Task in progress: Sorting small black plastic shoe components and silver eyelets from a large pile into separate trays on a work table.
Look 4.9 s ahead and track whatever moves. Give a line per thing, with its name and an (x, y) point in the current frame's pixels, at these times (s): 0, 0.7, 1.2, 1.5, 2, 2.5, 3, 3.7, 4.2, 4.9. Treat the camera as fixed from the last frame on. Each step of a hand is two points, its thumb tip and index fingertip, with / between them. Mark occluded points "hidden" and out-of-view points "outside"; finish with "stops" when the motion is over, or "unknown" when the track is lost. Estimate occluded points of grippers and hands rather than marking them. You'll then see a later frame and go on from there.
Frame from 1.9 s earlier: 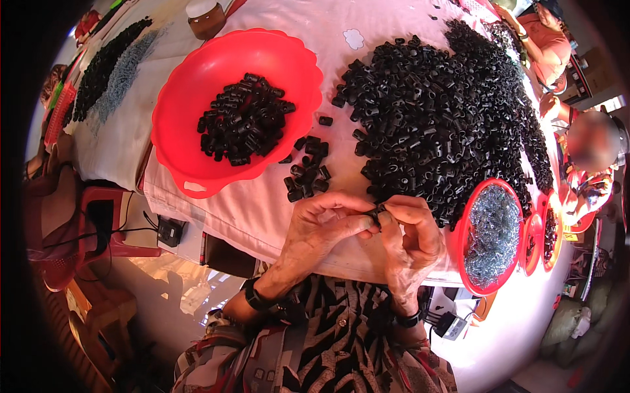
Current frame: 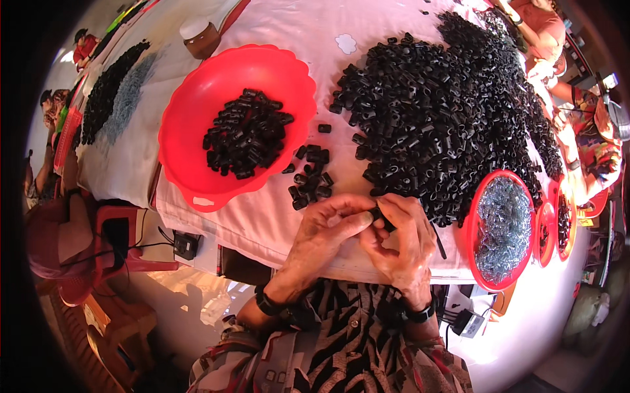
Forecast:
left hand: (365, 216)/(374, 206) (366, 222)/(377, 214) (374, 224)/(376, 219) (371, 216)/(374, 213) (375, 223)/(380, 213) (374, 224)/(379, 212) (373, 221)/(375, 209) (371, 218)/(375, 202) (373, 223)/(375, 206) (371, 225)/(374, 209)
right hand: (371, 221)/(383, 200) (370, 224)/(382, 206) (378, 227)/(390, 207) (377, 223)/(388, 202) (395, 224)/(391, 210) (393, 224)/(397, 215) (385, 218)/(389, 214) (386, 218)/(392, 211) (386, 221)/(395, 213) (387, 220)/(389, 212)

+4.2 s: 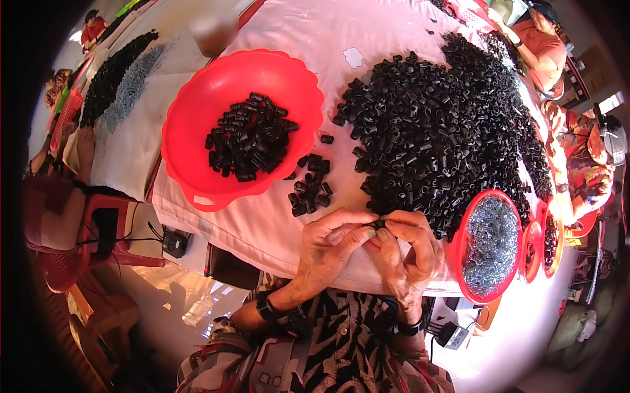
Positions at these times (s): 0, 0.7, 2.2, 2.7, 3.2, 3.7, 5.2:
small black plastic assembly: (378, 224) (374, 225) (363, 222) (365, 225) (371, 224) (375, 234) (376, 237)
left hand: (368, 234)/(371, 217) (366, 236)/(370, 220) (347, 219)/(357, 213) (351, 224)/(358, 217) (360, 230)/(366, 219) (369, 243)/(376, 231) (369, 249)/(372, 231)
right hand: (381, 232)/(390, 225) (382, 231)/(385, 224) (361, 234)/(375, 210) (363, 235)/(376, 215) (367, 238)/(379, 211) (368, 238)/(387, 217) (383, 243)/(383, 224)

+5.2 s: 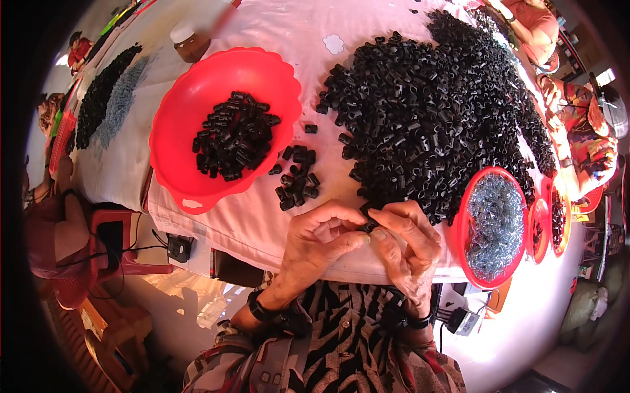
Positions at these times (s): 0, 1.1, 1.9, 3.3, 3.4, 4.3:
small black plastic assembly: (369, 226) (370, 225) (373, 224) (370, 219) (372, 219) (366, 212)
left hand: (363, 239)/(364, 220) (360, 237)/(366, 217) (359, 234)/(366, 216) (360, 228)/(364, 216) (362, 227)/(365, 215) (354, 213)/(360, 214)
right hand: (377, 232)/(374, 211) (377, 235)/(380, 217) (381, 233)/(389, 219) (371, 230)/(376, 210) (364, 234)/(376, 207) (361, 225)/(371, 206)

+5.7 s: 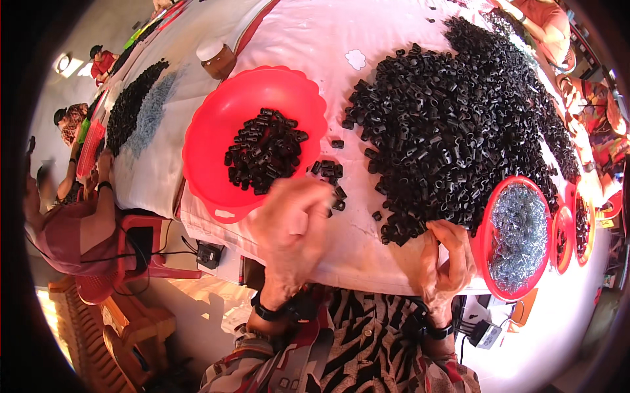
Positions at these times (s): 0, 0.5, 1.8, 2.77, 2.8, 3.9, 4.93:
small black plastic barrel: hidden hidden (368, 221) (385, 232) (385, 231) (356, 210) (394, 232)
small silver metal piece: hidden hidden (513, 257) (389, 228) (389, 227) (358, 209) hidden
left hand: (319, 198)/(316, 185) (372, 202)/(384, 188) (361, 226)/(364, 214) (378, 238)/(378, 224) (378, 238)/(379, 224) (347, 216)/(354, 202) (386, 237)/(393, 223)
right hand: (432, 236)/(435, 225) (443, 244)/(445, 232) (509, 243)/(509, 234) (399, 234)/(402, 225) (398, 234)/(402, 225) (388, 237)/(384, 218) (412, 238)/(413, 223)

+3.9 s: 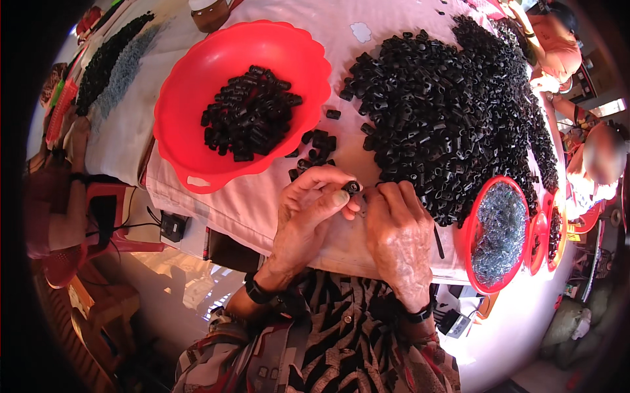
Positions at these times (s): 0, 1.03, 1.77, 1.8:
small black plastic barrel: (351, 188) (387, 216) stops
left hand: (341, 194)/(349, 179) (378, 220)/(386, 206) stops
right hand: (376, 220)/(375, 199) (405, 223)/(409, 208) (396, 216)/(403, 205) (396, 215)/(403, 204)

